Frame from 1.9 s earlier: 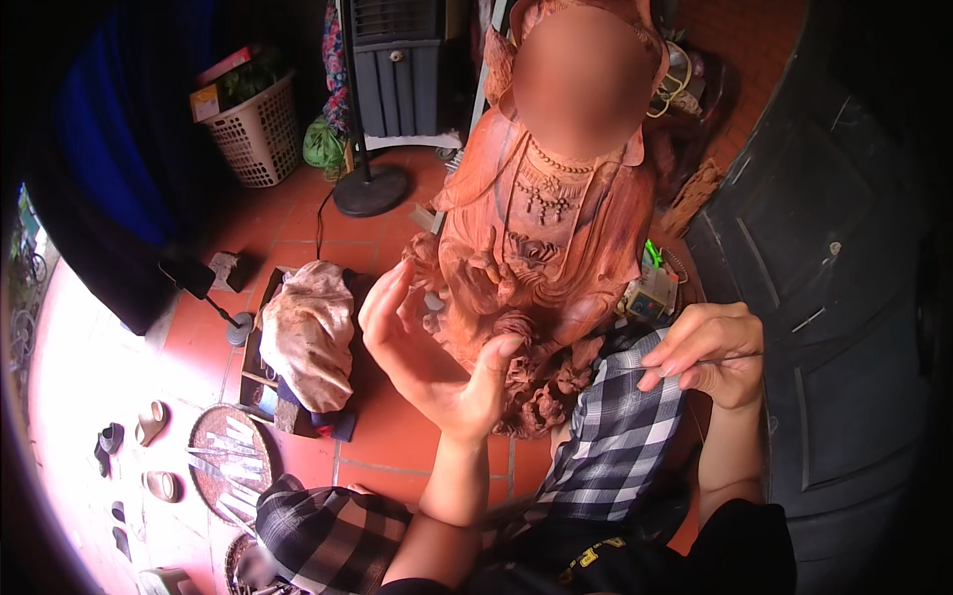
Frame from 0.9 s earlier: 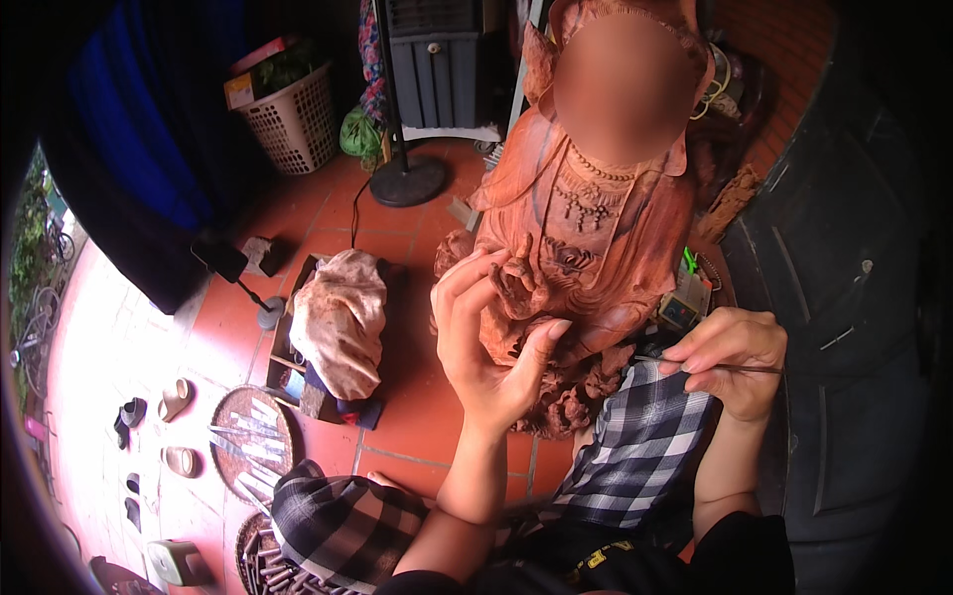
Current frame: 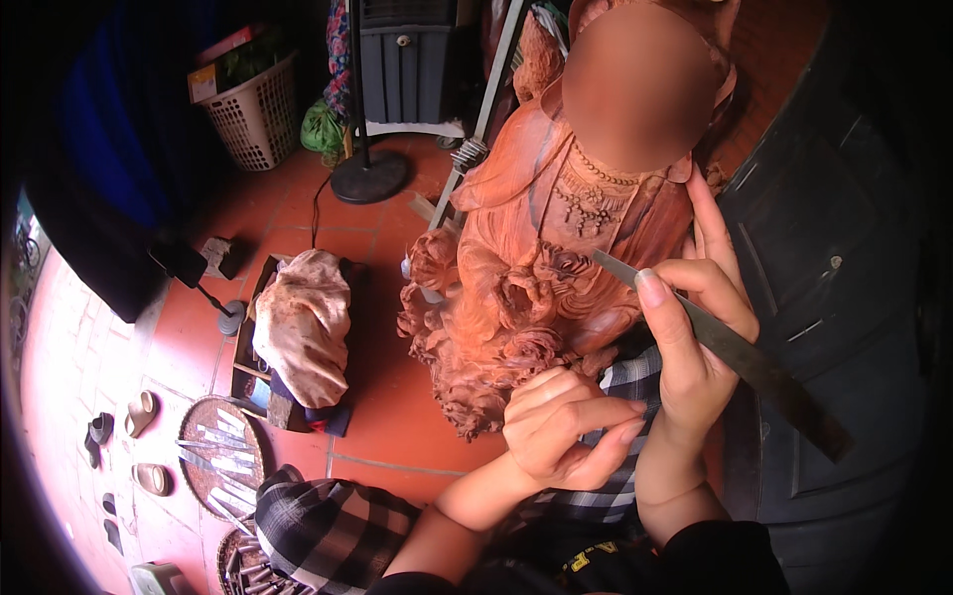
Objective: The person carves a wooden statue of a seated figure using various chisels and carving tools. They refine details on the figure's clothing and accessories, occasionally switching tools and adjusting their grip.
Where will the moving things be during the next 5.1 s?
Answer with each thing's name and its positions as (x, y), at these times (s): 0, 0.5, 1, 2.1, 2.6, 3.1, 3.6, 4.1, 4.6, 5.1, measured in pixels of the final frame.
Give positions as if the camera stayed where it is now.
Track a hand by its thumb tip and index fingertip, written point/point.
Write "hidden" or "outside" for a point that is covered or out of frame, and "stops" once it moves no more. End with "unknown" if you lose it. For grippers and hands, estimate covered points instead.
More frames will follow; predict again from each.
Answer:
long dark tapered metal scraper blade: (724, 345) (741, 359) (713, 351) (691, 335) (693, 333) (696, 333) (716, 304) (706, 305) (710, 324) (717, 342)
left hand: (635, 414)/(622, 403) (431, 393)/(442, 373) (517, 373)/(495, 366) (587, 357)/(560, 301) unknown
right hand: (648, 282)/(654, 282) (703, 335)/(691, 329) (652, 349)/(678, 330) (584, 306)/(620, 313) (586, 297)/(622, 306) (592, 299)/(626, 307) (691, 305)/(700, 265) (691, 310)/(705, 279) (703, 352)/(716, 313) (702, 394)/(708, 345)

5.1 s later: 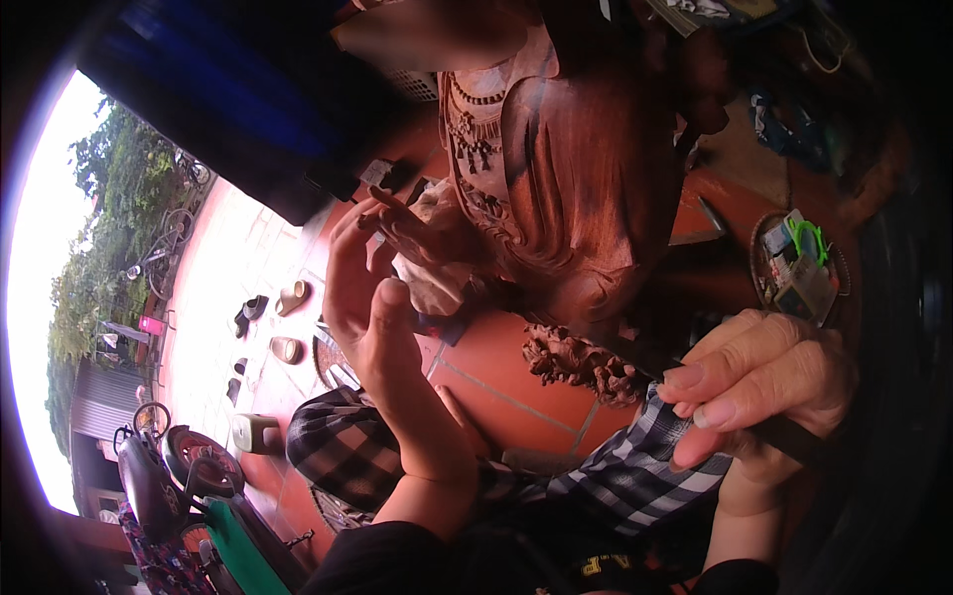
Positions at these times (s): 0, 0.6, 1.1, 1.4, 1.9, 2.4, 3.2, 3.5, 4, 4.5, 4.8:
long dark tapered metal scraper blade: (730, 405) (807, 482) hidden (807, 511) (526, 462) (504, 447) (456, 375) (463, 328) (477, 347) (373, 401) (333, 399)
left hand: (392, 281)/(374, 204) (532, 295)/(496, 238) (455, 284)/(462, 195) (538, 336)/(510, 204) (523, 401)/(466, 192) (535, 365)/(487, 183) (536, 316)/(505, 203) (550, 276)/(514, 216) (536, 276)/(507, 221) (542, 256)/(521, 216) (538, 238)/(521, 223)
right hand: (649, 470)/(710, 401) (802, 565)/(727, 450) unknown

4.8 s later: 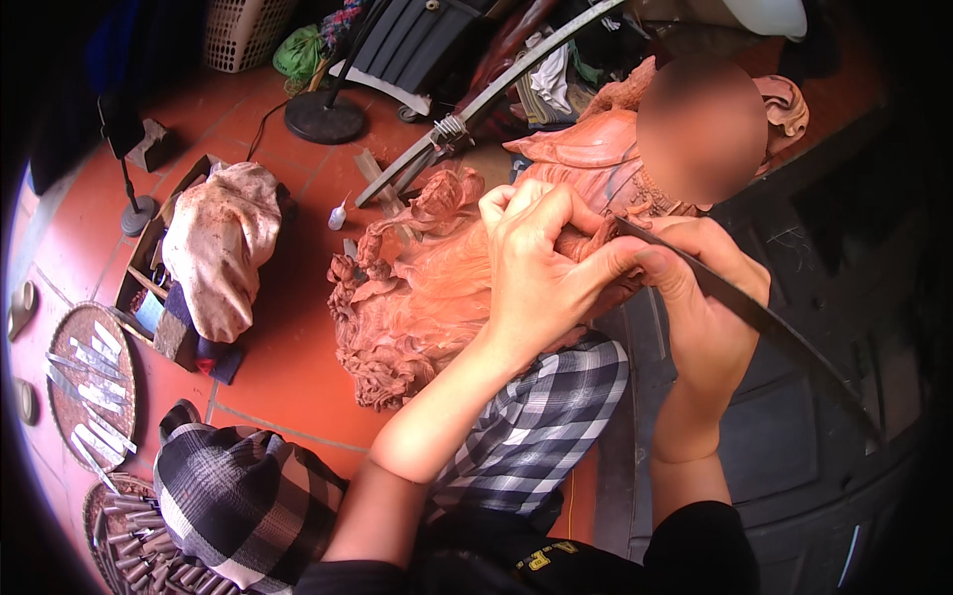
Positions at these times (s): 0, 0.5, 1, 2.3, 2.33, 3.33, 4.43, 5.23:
long dark tapered metal scraper blade: (752, 312) (768, 288) (755, 322) (711, 299) (710, 295) (732, 352) (741, 337) (749, 309)
left hand: (634, 255)/(586, 240) (631, 265)/(581, 239) (637, 264)/(588, 242) (609, 274)/(563, 240) (608, 274)/(563, 240) (610, 271)/(586, 196) (609, 255)/(576, 230) (610, 262)/(574, 233)
right hand: (624, 246)/(647, 238) (622, 233)/(641, 237) (624, 260)/(644, 254) (601, 274)/(617, 254) (603, 273)/(619, 253) (637, 298)/(656, 289) (632, 284)/(649, 278) (634, 270)/(647, 261)

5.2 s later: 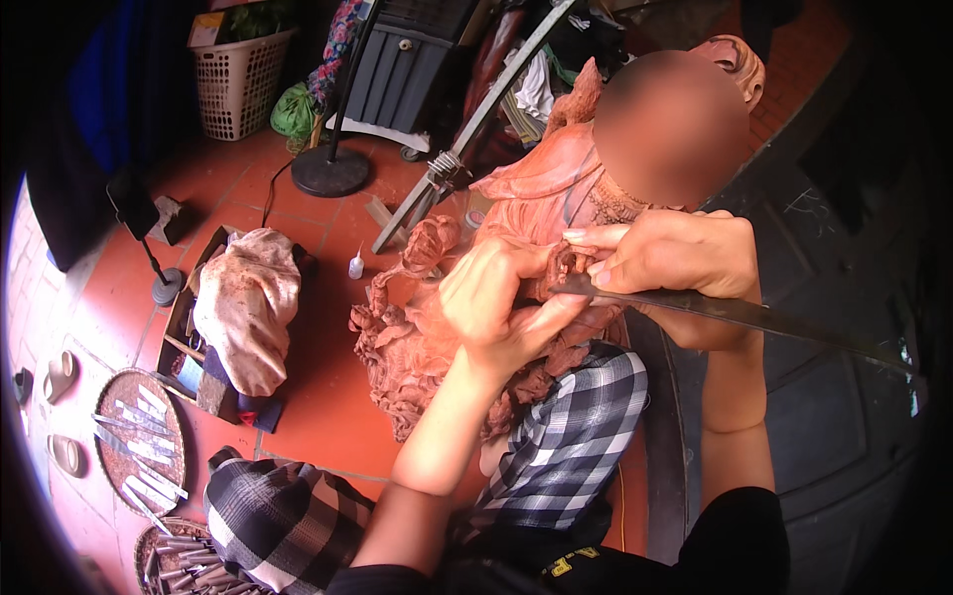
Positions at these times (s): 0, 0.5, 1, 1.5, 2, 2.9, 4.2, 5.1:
long dark tapered metal scraper blade: (730, 311) (732, 336) (730, 308) (719, 341) (674, 301) (704, 341) (685, 361) (687, 386)
left hand: (587, 283)/(543, 263) (588, 282)/(547, 258) (586, 287)/(544, 258) (587, 287)/(547, 257) (593, 283)/(551, 252) (587, 279)/(545, 263) (586, 312)/(548, 215) (604, 310)/(564, 228)
right hand: (599, 291)/(609, 282) (599, 295)/(615, 290) (593, 294)/(608, 278) (591, 306)/(610, 291) (592, 285)/(612, 271) (595, 295)/(607, 287) (614, 303)/(618, 288) (615, 273)/(606, 277)

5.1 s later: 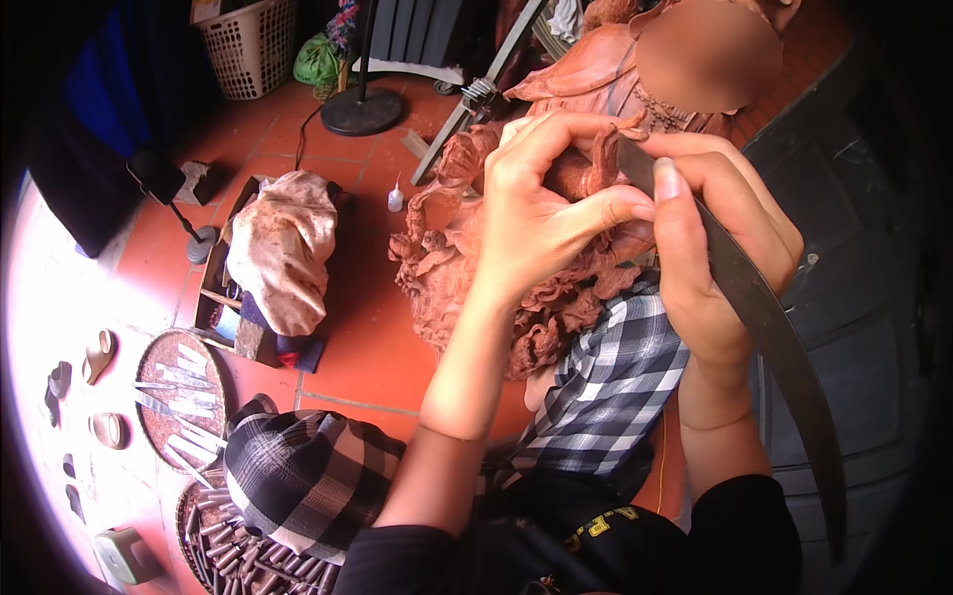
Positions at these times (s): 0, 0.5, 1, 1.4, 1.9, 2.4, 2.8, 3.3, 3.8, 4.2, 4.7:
long dark tapered metal scraper blade: (756, 309) (776, 315) (772, 288) (761, 312) (778, 335) (772, 340) (758, 358) (696, 433) (600, 512) (510, 562) (241, 515)
left hand: (660, 219)/(611, 130) (654, 239)/(621, 133) (652, 236)/(621, 131) (645, 242)/(607, 133) (626, 244)/(577, 134) (641, 397)/(590, 292) (576, 409)/(571, 391) (503, 426)/(503, 408) (538, 397)/(530, 386) (517, 421)/(505, 408) (270, 479)/(273, 482)
right hand: (672, 170)/(662, 176) (675, 168)/(673, 177) (668, 160)/(667, 170) (675, 172)/(672, 169) (748, 287)/(727, 273) (712, 420)/(676, 371) (590, 412)/(606, 367) (516, 551)/(515, 540) outside/(503, 565) (472, 528)/(448, 505) (404, 425)/(386, 415)

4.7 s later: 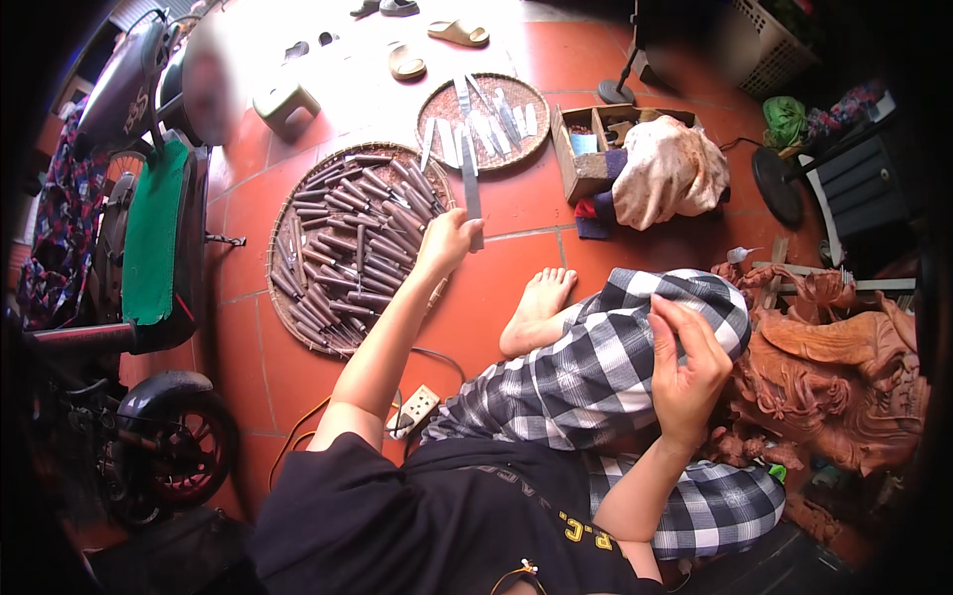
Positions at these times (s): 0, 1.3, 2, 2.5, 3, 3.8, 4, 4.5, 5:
long dark tapered metal scraper blade: (471, 190) (476, 146) stops
flat gray metal scraper blade: (506, 119) (506, 119) (506, 119) (506, 119) (510, 116) (564, 106) (615, 126) (654, 303) (809, 391)
left hand: (481, 219)/(476, 224) (480, 146)/(475, 146) (518, 145)/(512, 147) (529, 161)/(522, 159) (534, 157)/(529, 150) (561, 101)/(561, 96) (590, 132)/(584, 129) (698, 294)/(690, 279) (780, 399)/(789, 374)
right hand: (656, 320)/(662, 301) (633, 309)/(639, 295) (632, 310)/(638, 297) (627, 309)/(634, 294) (625, 310)/(632, 295) (608, 315)/(617, 299) (610, 322)/(617, 299) (698, 338)/(714, 287) (704, 388)/(730, 361)

